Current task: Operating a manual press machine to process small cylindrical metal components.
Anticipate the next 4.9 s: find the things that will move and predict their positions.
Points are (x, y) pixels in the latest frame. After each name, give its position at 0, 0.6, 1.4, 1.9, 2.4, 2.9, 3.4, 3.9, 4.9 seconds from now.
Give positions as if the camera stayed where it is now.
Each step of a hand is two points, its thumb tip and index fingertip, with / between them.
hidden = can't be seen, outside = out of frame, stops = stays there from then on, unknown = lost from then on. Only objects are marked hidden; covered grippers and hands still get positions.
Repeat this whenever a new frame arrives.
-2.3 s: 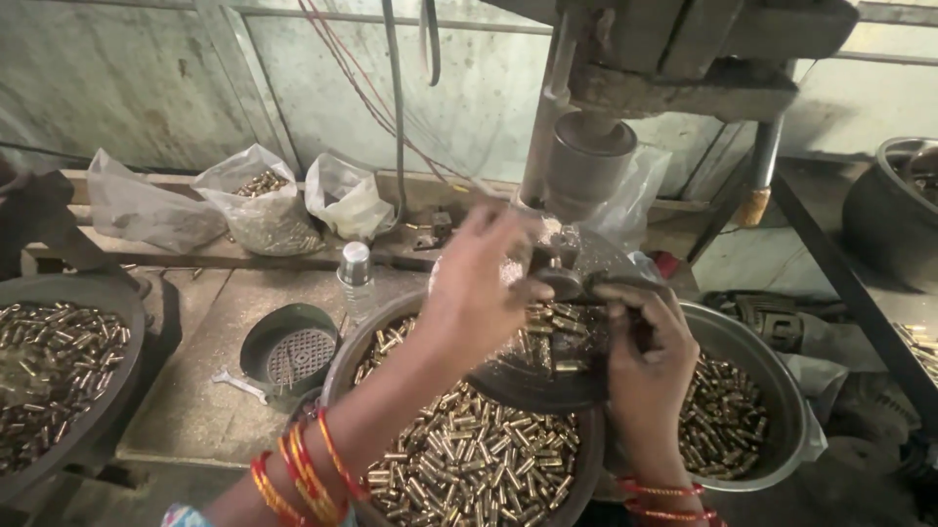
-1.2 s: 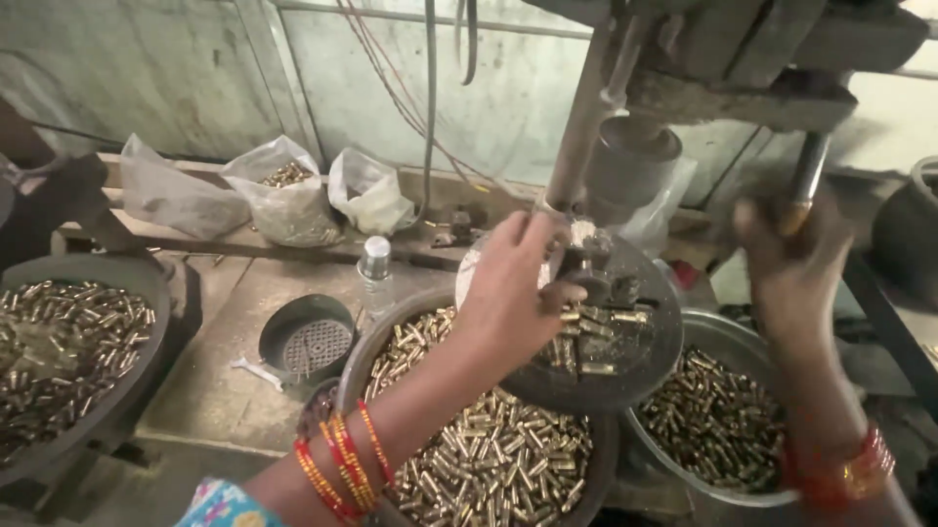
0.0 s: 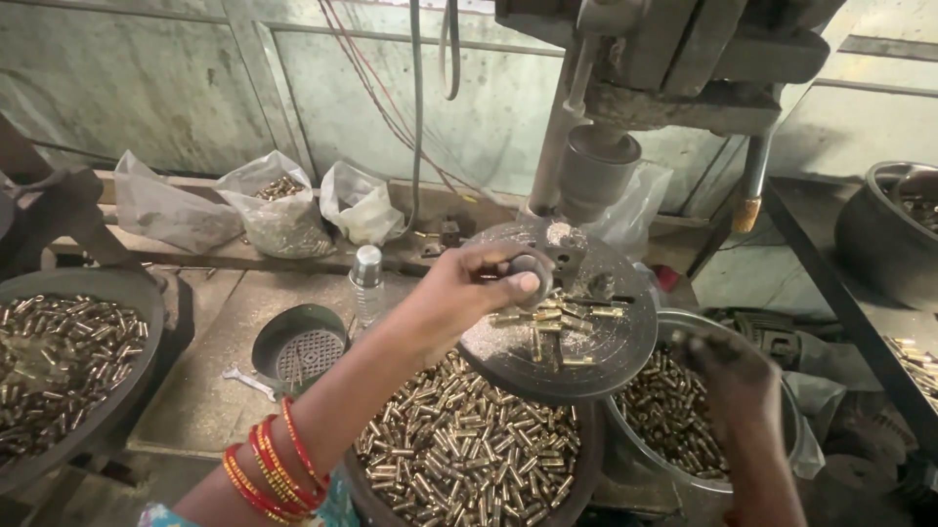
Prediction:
round metal holder jig: (529, 277) (565, 295) (571, 312) (548, 283) (574, 281) (559, 277) (558, 276) (568, 281) (541, 294)
small brass cylinders: hidden (596, 299) (601, 310) (564, 263) (562, 262) (561, 260) (559, 259) hidden hidden
left hand: (536, 285)/(548, 267) (561, 294)/(585, 277) (570, 323)/(577, 295) (542, 292)/(549, 262) (562, 283)/(575, 258) (551, 277)/(535, 194) (541, 279)/(541, 202) (546, 285)/(570, 259) (551, 310)/(563, 282)
right hand: (696, 344)/(695, 333) (601, 315)/(597, 284) (631, 295)/(622, 287) (618, 296)/(618, 277) (613, 306)/(608, 285) (706, 171)/(801, 115) (712, 116)/(721, 101) (662, 300)/(667, 286) (699, 346)/(690, 339)

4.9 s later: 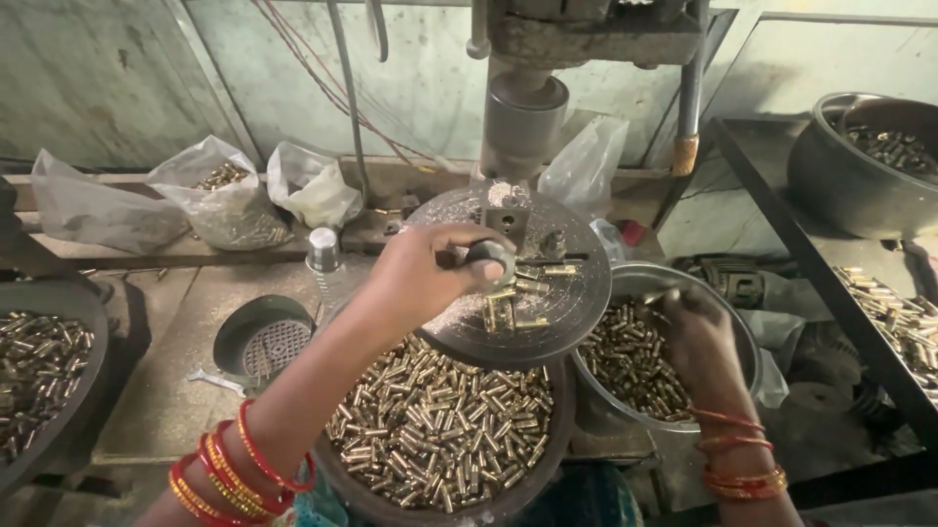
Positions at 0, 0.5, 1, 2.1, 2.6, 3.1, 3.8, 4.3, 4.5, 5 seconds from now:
round metal holder jig: (491, 262) (526, 263) (523, 257) (512, 239) (505, 222) (497, 236) (493, 253) (502, 258) (505, 254) (494, 251)
small brass cylinders: (667, 297) (559, 266) (556, 257) (510, 220) (504, 207) hidden hidden hidden hidden hidden
small brass cylinders: hidden hidden hidden hidden hidden hidden hidden (578, 269) (547, 258) (531, 245)
left hand: (502, 277)/(513, 247) (527, 270)/(545, 242) (519, 259)/(536, 242) (496, 248)/(482, 160) (498, 225)/(478, 158) (493, 247)/(503, 220) (510, 266)/(518, 246) (502, 269)/(522, 239) (506, 263)/(527, 236) (489, 253)/(515, 231)
right hand: (662, 298)/(654, 291) (572, 264)/(574, 250) (579, 249)/(585, 237) (648, 150)/(752, 90) (621, 64)/(622, 45) (600, 239)/(595, 221) (582, 313)/(583, 305) (600, 272)/(600, 257) (566, 264)/(565, 244) (551, 249)/(555, 233)

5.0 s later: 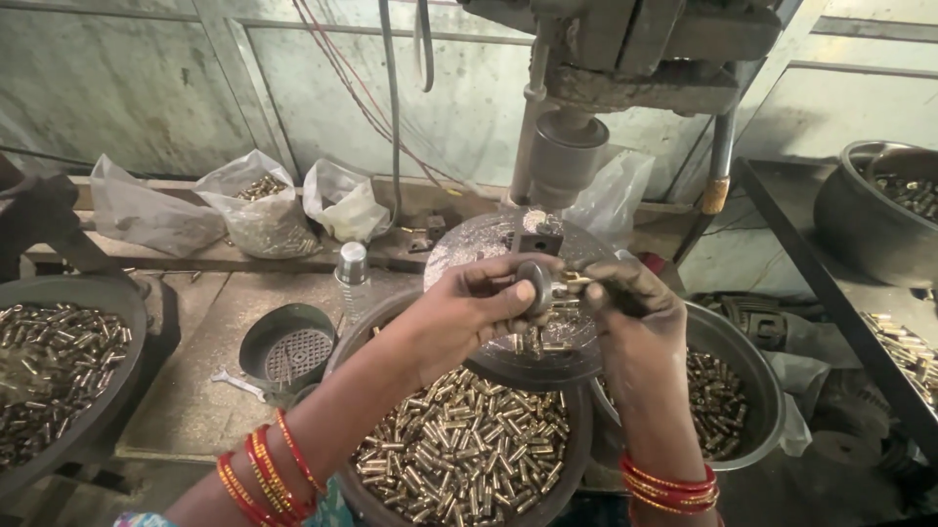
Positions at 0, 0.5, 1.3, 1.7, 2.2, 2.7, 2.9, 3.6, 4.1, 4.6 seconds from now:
round metal holder jig: (535, 288) (533, 284) (539, 270) (539, 273) (538, 275) (542, 274) (538, 281) (523, 290) (531, 270) (535, 269)
small brass cylinders: (572, 284) hidden hidden (539, 254) hidden hidden hidden hidden hidden hidden
small brass cylinders: hidden hidden hidden hidden hidden hidden hidden (558, 290) (534, 249) (536, 250)
left hand: (531, 290)/(556, 269) (527, 286)/(537, 285) (534, 272)/(512, 194) (527, 280)/(519, 205) (506, 276)/(526, 238) (552, 285)/(551, 257) (549, 293)/(554, 276) (522, 296)/(544, 274) (523, 281)/(532, 247) (518, 277)/(510, 207)
right hand: (590, 289)/(595, 274) (576, 293)/(576, 260) (685, 205)/(759, 166) (685, 91)/(695, 76) (674, 184)/(672, 159) (611, 363)/(608, 355) (611, 366)/(610, 355) (575, 293)/(574, 276) (594, 284)/(596, 260) (609, 278)/(616, 256)

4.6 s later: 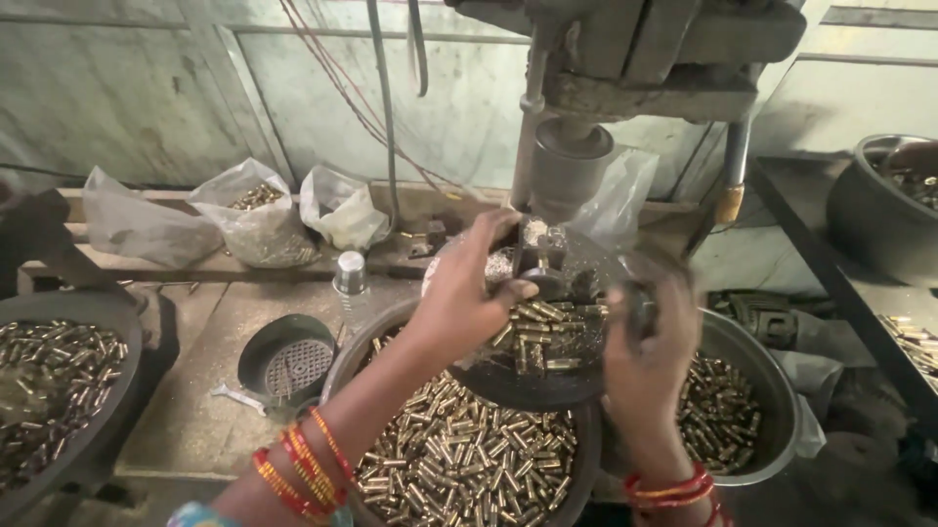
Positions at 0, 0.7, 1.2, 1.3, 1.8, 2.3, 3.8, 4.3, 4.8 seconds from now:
round metal holder jig: (542, 281) (547, 283) (547, 288) (549, 290) (554, 288) (519, 296) (543, 278) (556, 291) (549, 283)
brass-tipped press lever: (734, 170) (734, 170) (734, 170) (734, 170) (734, 170) (734, 170) (731, 130) (734, 146) (736, 165)
small brass cylinders: hidden hidden hidden hidden hidden (655, 309) (541, 259) (554, 273) hidden
left hand: (524, 289)/(514, 217) (534, 286)/(520, 210) (523, 302)/(551, 267) (540, 300)/(555, 271) (559, 297)/(564, 273) (530, 308)/(545, 278) (532, 278)/(510, 202) (538, 292)/(527, 227) (534, 295)/(557, 265)
right hand: (620, 289)/(627, 267) (683, 99)/(687, 79) (658, 306)/(651, 301) (633, 353)/(632, 342) (609, 350)/(606, 345) (665, 323)/(666, 309) (701, 125)/(735, 85) (693, 110)/(696, 97) (631, 346)/(624, 336)

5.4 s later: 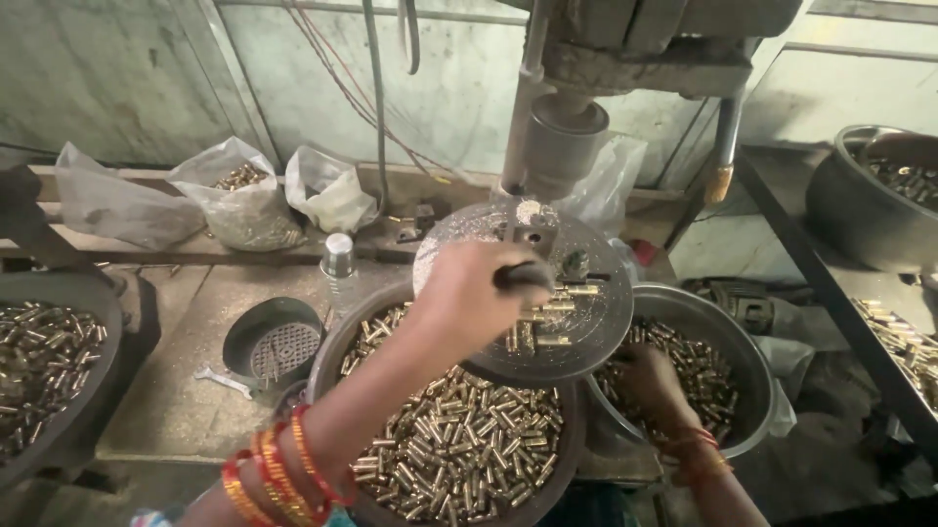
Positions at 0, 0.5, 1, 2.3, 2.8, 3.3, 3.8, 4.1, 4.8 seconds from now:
round metal holder jig: (525, 277) (523, 272) (529, 281) (540, 264) (536, 253) (484, 293) (424, 282) (428, 293) (414, 302)
small brass cylinders: hidden (613, 279) (564, 284) (538, 246) hidden hidden hidden hidden hidden
handful of brass cylinders: (542, 316) (542, 316) (542, 316) (542, 316) (542, 316) (542, 316) (498, 306) (497, 309) (466, 302)
left hand: (536, 297)/(549, 283) (526, 287)/(545, 264) (529, 283)/(548, 276) (526, 266)/(514, 197) (523, 269)/(542, 235) (498, 307)/(504, 275) (428, 286)/(426, 262) (431, 291)/(431, 281) (413, 300)/(409, 291)
right hand: (614, 364)/(610, 351) (623, 281)/(627, 260) (571, 287)/(569, 263) (702, 84)/(691, 61) (677, 163)/(670, 132) (586, 290)/(581, 265) (523, 297)/(528, 268) (526, 304)/(529, 273) (496, 325)/(479, 282)

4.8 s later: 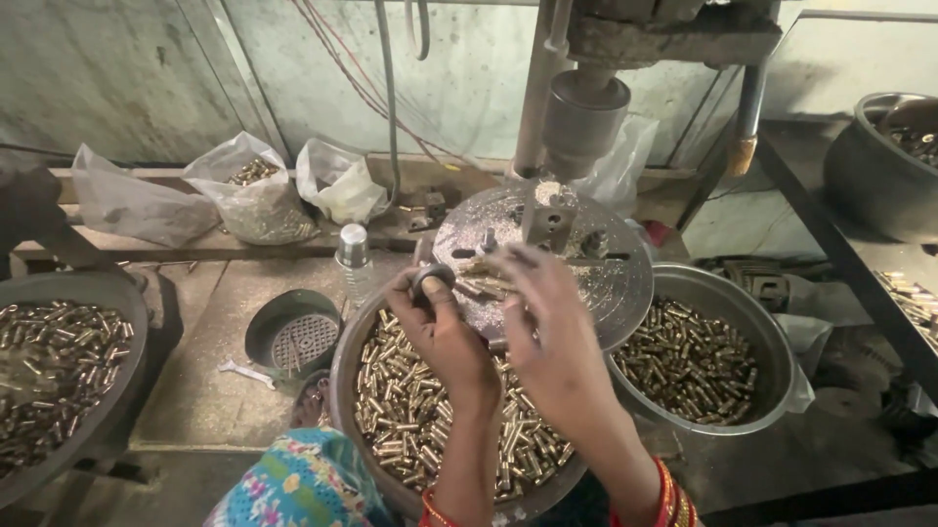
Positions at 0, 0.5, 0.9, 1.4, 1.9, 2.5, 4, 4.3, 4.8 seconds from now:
round metal holder jig: (431, 283) (424, 288) (426, 313) (429, 339) (508, 247) (528, 267) (542, 264) (554, 271) (547, 267)
handful of brass cylinders: (484, 278) (462, 287) hidden hidden hidden hidden hidden hidden hidden
left hand: (430, 280)/(426, 272) (421, 285)/(419, 274) (384, 294)/(414, 275) (430, 355)/(436, 330) (500, 247)/(516, 239) (538, 273)/(541, 255) (541, 263)/(558, 253) (553, 267)/(568, 262) (538, 263)/(556, 263)
right hand: (513, 301)/(495, 260) (477, 297)/(464, 255) (400, 315)/(388, 276) (634, 338)/(620, 305) (632, 375)/(624, 352) (625, 366)/(624, 352) (593, 277)/(601, 252) (595, 282)/(584, 241) (619, 289)/(589, 237)

